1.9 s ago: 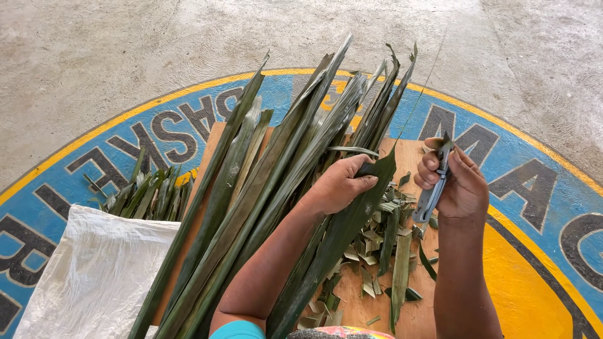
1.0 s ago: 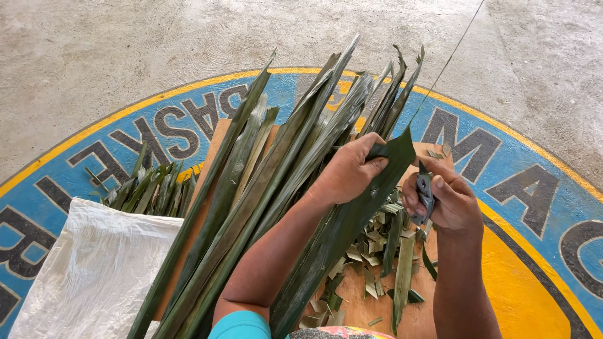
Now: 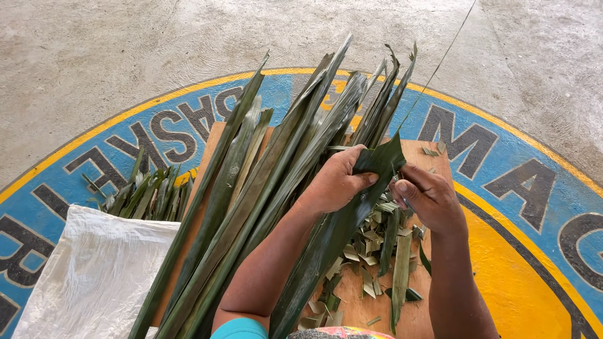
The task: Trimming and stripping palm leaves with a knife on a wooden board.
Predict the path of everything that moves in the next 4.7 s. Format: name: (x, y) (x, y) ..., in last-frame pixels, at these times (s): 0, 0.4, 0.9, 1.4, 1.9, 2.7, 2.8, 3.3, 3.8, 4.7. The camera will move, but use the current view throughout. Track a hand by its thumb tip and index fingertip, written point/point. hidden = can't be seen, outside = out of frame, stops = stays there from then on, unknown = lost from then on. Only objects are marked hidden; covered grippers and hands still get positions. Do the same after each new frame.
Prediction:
blue-grey utility knife: (403, 196) (414, 189) (418, 195) (423, 202) (422, 216) hidden hidden hidden (427, 206) (416, 202)
green palm leaf with bare midrib: (344, 224) (352, 235) (354, 235) (351, 238) (330, 248) (324, 264) (324, 265) (325, 266) (343, 226) (345, 226)
left hand: (378, 177)/(378, 170) (391, 195)/(392, 185) (393, 193)/(398, 183) (393, 206)/(394, 192) (371, 181)/(363, 192) (371, 186)/(367, 182) (370, 185)/(368, 182) (369, 190)/(372, 194) (381, 173)/(382, 177) (380, 181)/(381, 173)
right hand: (399, 183)/(391, 184) (411, 176)/(405, 152) (411, 176)/(420, 146) (422, 182)/(402, 164) (409, 191)/(394, 179) (397, 179)/(396, 168) (396, 181)/(395, 168) (414, 164)/(419, 148) (426, 183)/(403, 166) (419, 186)/(394, 165)

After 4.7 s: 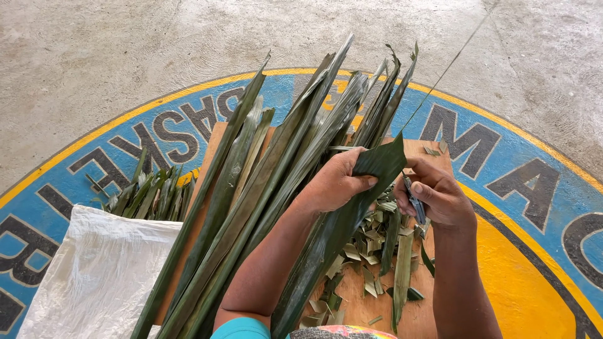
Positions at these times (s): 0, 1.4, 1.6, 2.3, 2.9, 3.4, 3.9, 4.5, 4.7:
blue-grey utility knife: (415, 200) (426, 221) (430, 212) (423, 211) (427, 210) (431, 209) (421, 201) (396, 189) (391, 195)
green palm leaf with bare midrib: (344, 224) (349, 233) (357, 239) (357, 235) (361, 237) (356, 237) (348, 230) (308, 222) (301, 210)
left hand: (379, 179)/(379, 171) (387, 188)/(388, 178) (401, 208)/(405, 198) (395, 192)/(402, 185) (401, 192)/(411, 186) (398, 197)/(397, 194) (393, 189)/(394, 181) (344, 179)/(343, 176) (332, 170)/(331, 164)
right hand: (418, 184)/(393, 163) (405, 187)/(405, 161) (429, 173)/(430, 146) (423, 196)/(408, 163) (416, 191)/(420, 161) (425, 170)/(439, 139) (418, 177)/(397, 164) (392, 157)/(375, 138) (373, 174)/(365, 156)

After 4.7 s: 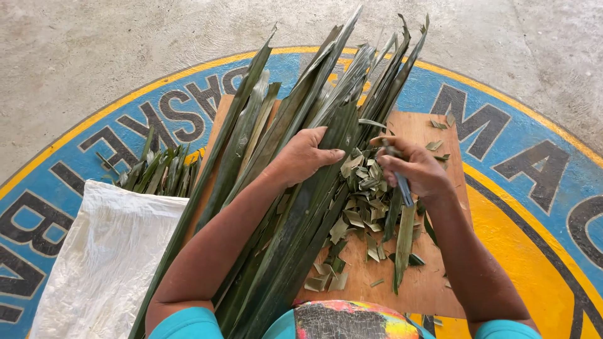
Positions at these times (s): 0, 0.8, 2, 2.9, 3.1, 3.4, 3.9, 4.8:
blue-grey utility knife: (400, 181) hidden (400, 192) (384, 204) (386, 205) (395, 196) (411, 181) (396, 208)
green palm leaf with bare midrib: (311, 193) (328, 220) (310, 253) (313, 263) (312, 263) (313, 261) (315, 252) (334, 218)
left hand: (342, 153)/(342, 148) (362, 189)/(368, 187) (353, 186)/(355, 164) (354, 191)/(356, 160) (355, 193)/(360, 163) (361, 193)/(369, 174) (361, 203)/(369, 193) (357, 181)/(360, 179)
right hand: (384, 158)/(376, 142) (393, 150)/(384, 147) (418, 170)/(395, 175) (382, 182)/(375, 167) (382, 180)/(380, 162) (385, 177)/(390, 156) (407, 167)/(409, 149) (402, 190)/(383, 177)

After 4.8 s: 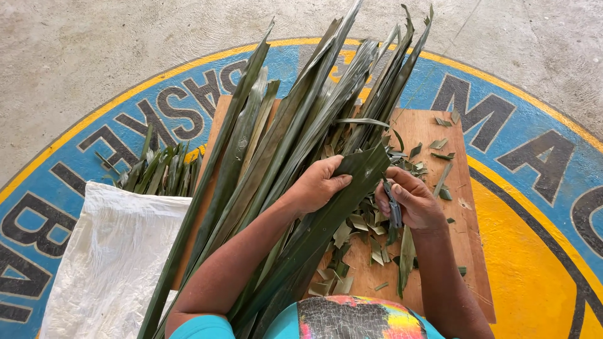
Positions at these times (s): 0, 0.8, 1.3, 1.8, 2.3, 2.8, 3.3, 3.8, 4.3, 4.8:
blue-grey utility knife: (393, 204) (391, 195) (395, 201) (400, 206) (404, 202) (409, 197) (413, 193) (408, 204) (420, 191) (403, 207)
green palm leaf with bare midrib: (330, 217) (326, 222) (335, 239) (336, 231) (333, 241) (329, 247) (304, 274) (335, 240) (323, 261) (301, 270)
left hand: (352, 178)/(355, 176) (359, 196)/(364, 171) (367, 222)/(378, 195) (368, 206)/(374, 179) (371, 213)/(373, 190) (366, 217)/(363, 196) (353, 222)/(367, 203) (363, 209)/(370, 193) (366, 224)/(366, 208) (353, 210)/(363, 189)
right hand: (398, 187)/(379, 173) (387, 190)/(380, 174) (402, 172)/(398, 155) (405, 199)/(384, 176) (389, 188)/(390, 165) (402, 182)/(402, 160) (409, 173)/(402, 154) (406, 190)/(391, 165) (420, 164)/(416, 147) (391, 188)/(382, 169)

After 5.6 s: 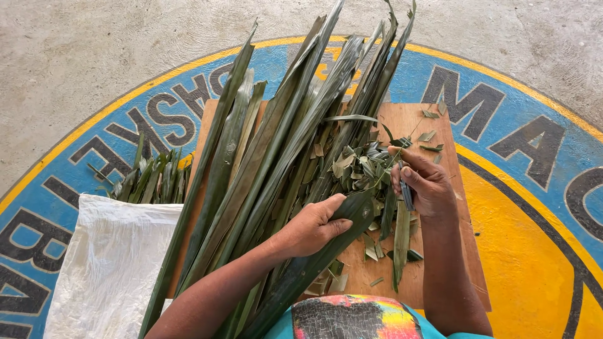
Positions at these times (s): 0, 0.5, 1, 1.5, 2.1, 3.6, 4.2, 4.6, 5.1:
blue-grey utility knife: (405, 190) (421, 182) (393, 204) (377, 213) (383, 206) (393, 196) (382, 200) (392, 201) (391, 199)
green palm leaf with bare midrib: (318, 256) (323, 258) (301, 253) (299, 267) (299, 266) (322, 221) (319, 223) (324, 230) (324, 233)
left hand: (351, 224)/(347, 218) (347, 234)/(357, 225) (343, 182)/(335, 187) (351, 180)/(345, 161) (354, 183)/(354, 172) (352, 194)/(356, 180) (349, 185)/(353, 176) (353, 203)/(360, 185) (351, 207)/(357, 191)
right hand: (407, 170)/(395, 150) (429, 155)/(423, 136) (388, 179)/(372, 163) (370, 182)/(363, 166) (375, 177)/(375, 164) (396, 172)/(385, 163) (380, 177)/(366, 161) (385, 185)/(378, 167) (380, 182)/(383, 164)

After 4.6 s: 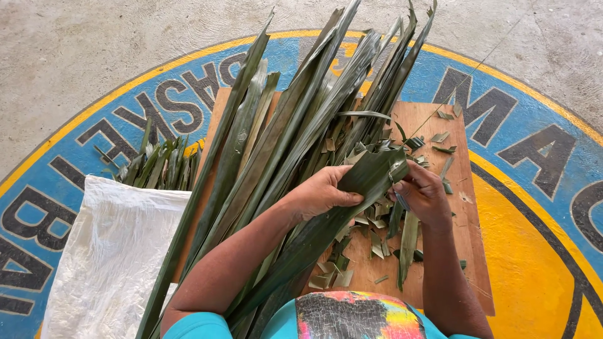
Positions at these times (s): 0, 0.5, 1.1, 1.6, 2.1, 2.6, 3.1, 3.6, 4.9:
blue-grey utility knife: (400, 200) (400, 198) (399, 196) (408, 195) (381, 212) (386, 209) (387, 210) (393, 199) (396, 197)
green palm leaf with bare midrib: (330, 226) (330, 228) (318, 247) (311, 241) (300, 265) (301, 267) (302, 267) (303, 258) (324, 212)
left hand: (362, 200)/(369, 183) (360, 204)/(365, 188) (356, 209)/(355, 197) (353, 190)/(346, 186) (355, 186)/(348, 165) (360, 191)/(355, 171) (358, 187)/(354, 166) (356, 188)/(356, 186) (355, 162)/(360, 160)
right hand: (395, 183)/(387, 165) (389, 180)/(393, 162) (390, 177)/(384, 156) (410, 173)/(395, 153) (374, 184)/(368, 172) (378, 181)/(375, 171) (378, 180)/(374, 169) (384, 177)/(387, 158) (403, 171)/(383, 165)

